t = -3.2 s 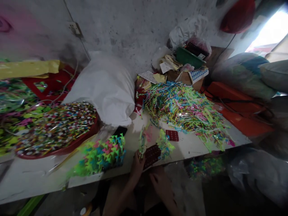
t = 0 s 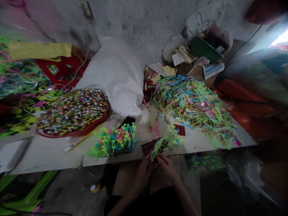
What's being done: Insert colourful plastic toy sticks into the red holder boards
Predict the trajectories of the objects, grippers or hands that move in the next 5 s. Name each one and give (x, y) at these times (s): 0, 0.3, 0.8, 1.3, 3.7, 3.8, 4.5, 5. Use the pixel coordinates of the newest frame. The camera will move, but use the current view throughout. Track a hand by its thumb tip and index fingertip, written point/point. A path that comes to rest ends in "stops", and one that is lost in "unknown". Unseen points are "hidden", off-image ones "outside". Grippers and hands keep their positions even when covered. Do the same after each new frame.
dark red perforated holder board: (152, 148) (152, 148) (152, 148) (157, 146) (155, 143) (155, 143) (173, 139) (170, 142)
blue plastic toy stick: (154, 152) (151, 150) (142, 151) (144, 144) hidden hidden hidden hidden
light green plastic toy stick: (158, 148) (162, 151) (173, 157) (173, 165) hidden hidden hidden hidden
pink plastic toy stick: (155, 130) (155, 130) (155, 130) (155, 130) (155, 130) (155, 130) (155, 130) (164, 142)
left hand: (153, 163)/(151, 152) (154, 164)/(148, 149) (144, 159)/(147, 157) (154, 154)/(153, 151) (160, 153)/(160, 150) (161, 153)/(161, 151) (173, 146)/(173, 140) (164, 135)/(165, 133)
right hand: (157, 157)/(154, 155) (155, 158)/(156, 161) (162, 159)/(160, 160) (167, 159)/(165, 154) (165, 156)/(163, 154) (165, 156)/(164, 154) (173, 157)/(170, 157) (170, 154)/(168, 155)

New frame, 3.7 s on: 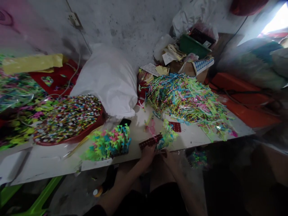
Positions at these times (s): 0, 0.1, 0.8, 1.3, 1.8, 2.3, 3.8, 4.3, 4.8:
dark red perforated holder board: (151, 142) (151, 142) (168, 135) (164, 139) (164, 139) (164, 142) (162, 139) (162, 139) (164, 141)
pink plastic toy stick: (150, 128) (150, 128) (150, 128) (159, 139) (174, 155) (181, 151) (171, 143) (174, 141) (174, 141)
yellow-green plastic toy stick: hidden hidden (148, 120) (148, 120) (148, 120) (148, 120) (146, 121) (166, 142) (181, 155)
left hand: (156, 151)/(157, 148) (157, 151)/(158, 148) (169, 142)/(169, 137) (159, 133)/(160, 131) (166, 156)/(168, 147) (159, 165)/(165, 151) (147, 130)/(146, 128) (156, 149)/(157, 148) (158, 145)/(157, 141)
right hand: (161, 154)/(160, 152) (162, 153)/(160, 151) (170, 154)/(167, 154) (166, 151)/(165, 153) (168, 154)/(166, 152) (173, 148)/(171, 148) (169, 145)/(170, 151) (161, 153)/(160, 152) (173, 152)/(171, 150)

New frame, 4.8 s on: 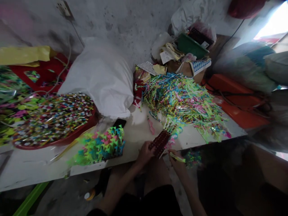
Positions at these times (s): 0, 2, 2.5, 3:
pink plastic toy stick: (151, 126) (159, 160) (172, 155) (174, 159)
left hand: (154, 147)/(153, 142) (160, 155)/(161, 160) (158, 149)/(160, 146) (151, 161)/(156, 151)
right hand: (169, 155)/(167, 153) (163, 156)/(164, 159) (163, 155)/(161, 157) (165, 157)/(164, 156)

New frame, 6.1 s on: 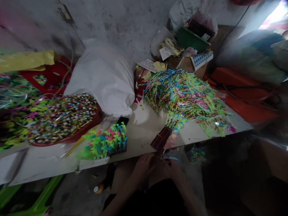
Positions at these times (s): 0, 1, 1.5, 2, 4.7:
dark red perforated holder board: (161, 139) (161, 139) (161, 139) (161, 140) (155, 136)
light blue plastic toy stick: (171, 158) (173, 155) (171, 151) (170, 150) hidden
left hand: (154, 164)/(156, 156) (156, 161)/(159, 148) (156, 161)/(160, 148) (156, 160)/(159, 148) (153, 140)/(154, 137)
right hand: (162, 157)/(160, 159) (166, 153)/(164, 154) (165, 152)/(165, 154) (166, 153)/(164, 151) (170, 117)/(171, 120)

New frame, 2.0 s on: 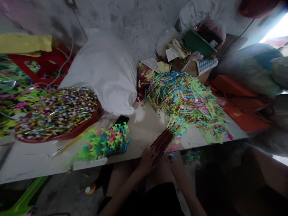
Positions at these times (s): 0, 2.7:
dark red perforated holder board: (162, 143) (155, 138)
left hand: (155, 163)/(160, 151) (153, 142)/(154, 139)
right hand: (166, 157)/(165, 155) (172, 121)/(173, 123)

